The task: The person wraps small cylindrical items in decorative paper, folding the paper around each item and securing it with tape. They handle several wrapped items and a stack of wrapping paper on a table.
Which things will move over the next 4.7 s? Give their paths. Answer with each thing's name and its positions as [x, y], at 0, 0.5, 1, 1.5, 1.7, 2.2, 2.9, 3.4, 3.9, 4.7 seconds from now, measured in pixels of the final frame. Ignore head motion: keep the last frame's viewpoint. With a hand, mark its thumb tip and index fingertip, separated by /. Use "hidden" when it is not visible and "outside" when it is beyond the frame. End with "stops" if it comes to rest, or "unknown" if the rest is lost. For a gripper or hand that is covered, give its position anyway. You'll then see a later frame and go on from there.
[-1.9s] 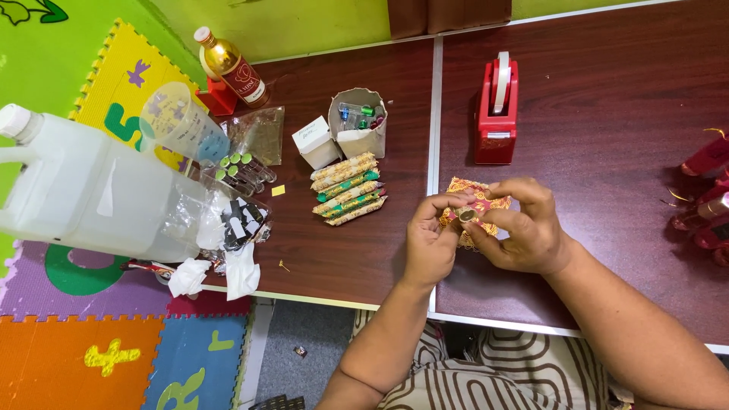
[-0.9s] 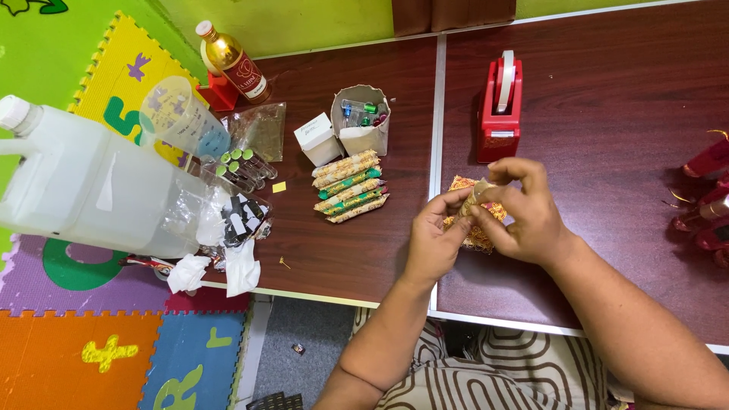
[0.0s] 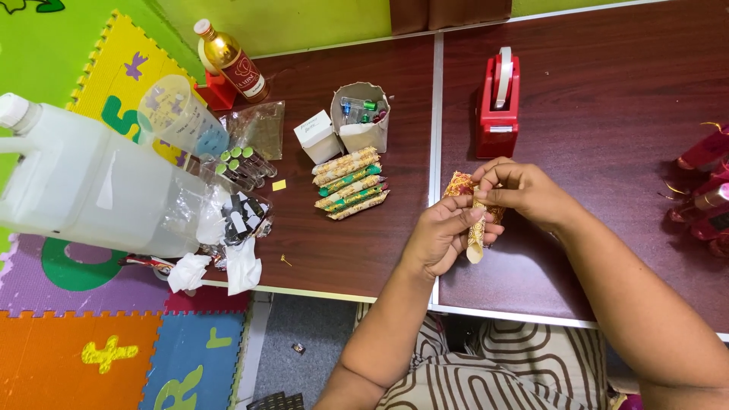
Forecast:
small tube wrapped in gold patterned paper: [476, 228] [475, 226] [473, 222] [477, 220] [475, 216] [465, 196] [461, 197] [456, 195] [461, 192] [467, 194]
left hand: [480, 210]/[482, 202] [479, 207]/[482, 204] [474, 201]/[480, 201] [482, 211]/[476, 193] [483, 212]/[474, 191] [475, 207]/[465, 186] [466, 205]/[457, 190] [468, 202]/[454, 192] [476, 198]/[461, 187] [478, 205]/[465, 187]
right hand: [478, 200]/[483, 199] [475, 200]/[480, 201] [471, 197]/[475, 203] [481, 187]/[482, 191] [485, 177]/[487, 179] [460, 208]/[469, 184] [463, 200]/[468, 188] [463, 200]/[467, 191] [473, 192]/[471, 180] [475, 192]/[477, 189]

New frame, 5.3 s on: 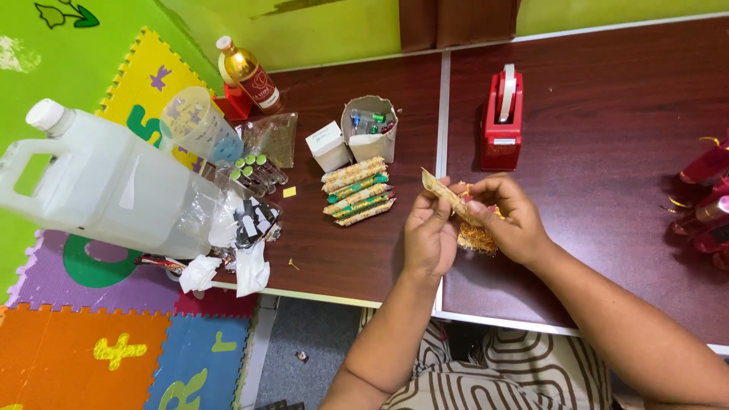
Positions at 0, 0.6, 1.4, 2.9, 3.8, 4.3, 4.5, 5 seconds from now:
small tube wrapped in gold patterned paper: [449, 197] [455, 201] [429, 205] [356, 174] [353, 180] stops
left hand: [444, 199]/[444, 182] [463, 204]/[454, 185] [428, 218]/[423, 204] [349, 192]/[339, 177] [464, 235]/[462, 222] [465, 217]/[464, 213] [463, 222]/[461, 218] [458, 219]/[458, 217]
right hand: [471, 206]/[473, 189] [475, 205]/[475, 189] [473, 214]/[474, 181] [477, 190]/[480, 188] [489, 247]/[485, 221] [486, 216]/[489, 218] [487, 229]/[488, 224] [486, 242]/[486, 223]

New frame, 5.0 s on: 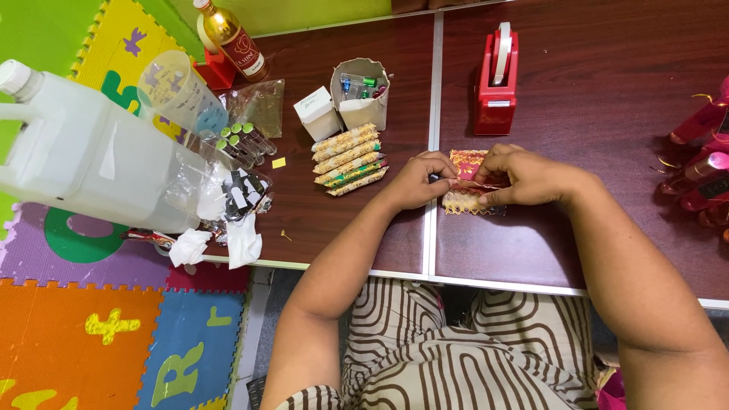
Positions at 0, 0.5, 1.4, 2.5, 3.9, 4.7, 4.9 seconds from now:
left hand: [453, 183]/[453, 182] [454, 183]/[453, 182] [452, 215]/[456, 196] [454, 186]/[454, 190] [457, 182]/[448, 186] [456, 199]/[449, 179] [453, 192]/[453, 165]
right hand: [481, 205]/[481, 187] [483, 194]/[483, 183] [479, 174]/[483, 171] [477, 185]/[481, 182] [480, 194]/[480, 176] [475, 208]/[478, 178] [477, 201]/[477, 180]

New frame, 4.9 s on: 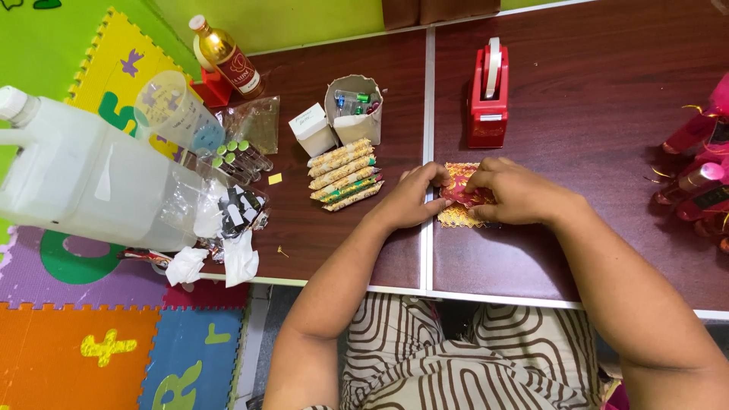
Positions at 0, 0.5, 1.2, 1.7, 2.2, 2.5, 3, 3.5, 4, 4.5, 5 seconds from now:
red and gold wrapping sheet with pink back: [461, 187] [463, 187] [467, 176] [470, 188] [475, 184] [472, 185] [464, 192] [469, 193] [469, 193] [469, 193] [479, 186]
small glass vial with green cap: hidden hidden hidden hidden hidden hidden hidden [358, 99] [473, 138] [488, 165] [507, 148]
left hand: [448, 206]/[448, 179] [454, 208]/[449, 193] [445, 178]/[448, 167] [442, 185]/[445, 172] [444, 181]/[448, 174] [445, 181]/[446, 178] [439, 182]/[437, 179] [445, 186]/[443, 179] [442, 184]/[448, 177] [440, 184]/[447, 172] [452, 189]/[442, 181]
right hand: [472, 216]/[472, 195] [475, 196]/[474, 194] [491, 160]/[485, 164] [498, 177]/[494, 173] [501, 179]/[503, 175] [502, 177]/[505, 178] [387, 123]/[394, 123] [364, 96]/[361, 91] [473, 125]/[474, 110] [489, 174]/[487, 159] [503, 161]/[509, 149]

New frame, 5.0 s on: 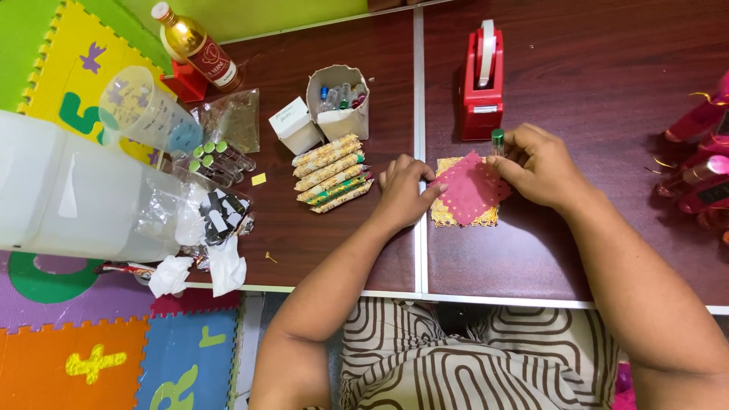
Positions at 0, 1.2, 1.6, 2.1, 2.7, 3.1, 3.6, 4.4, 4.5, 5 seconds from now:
small glass vial with green cap: [498, 147] [474, 173] [482, 165] [487, 190] [474, 198] [473, 203] [470, 208] [469, 207] stops
left hand: [442, 190]/[430, 181] [435, 184]/[429, 186] [432, 171]/[427, 171] [463, 213]/[461, 190] [451, 206]/[452, 194] [449, 212]/[451, 199] [450, 218]/[451, 203] [451, 219]/[453, 205] [451, 219]/[453, 205] [461, 223]/[462, 201]
right hand: [494, 161]/[500, 147] [479, 184]/[478, 164] [487, 182]/[473, 135] [476, 202]/[495, 185] [483, 213]/[479, 193] [486, 219]/[485, 202] [478, 225]/[472, 203] [476, 221]/[475, 205] stops

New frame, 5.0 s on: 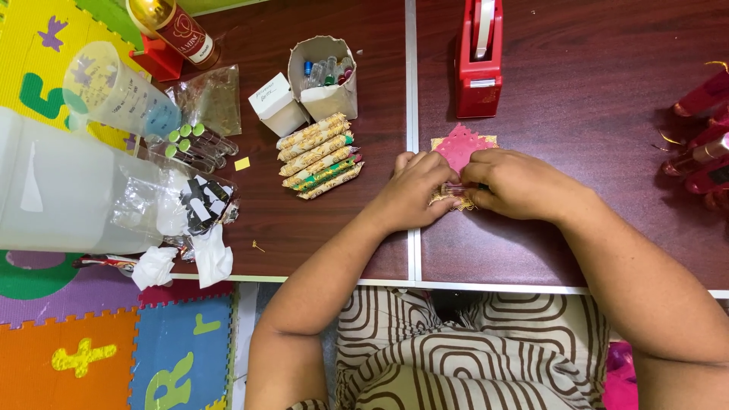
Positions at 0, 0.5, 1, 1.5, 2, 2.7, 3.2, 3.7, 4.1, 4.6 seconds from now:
left hand: [455, 206]/[456, 183] [456, 198]/[455, 184] [456, 195]/[454, 184] [456, 192]/[455, 182] [456, 192]/[454, 182] [451, 198]/[453, 184] [445, 192]/[454, 180] [454, 191]/[452, 179] [459, 188]/[460, 178] [459, 183]/[460, 177]
right hand: [471, 200]/[469, 188] [473, 191]/[472, 187] [484, 186]/[478, 181] [483, 192]/[475, 181] [466, 189]/[464, 184] [468, 181]/[467, 179] [468, 178]/[468, 176] [467, 177]/[467, 172] [469, 175]/[469, 174] [472, 185]/[468, 180]

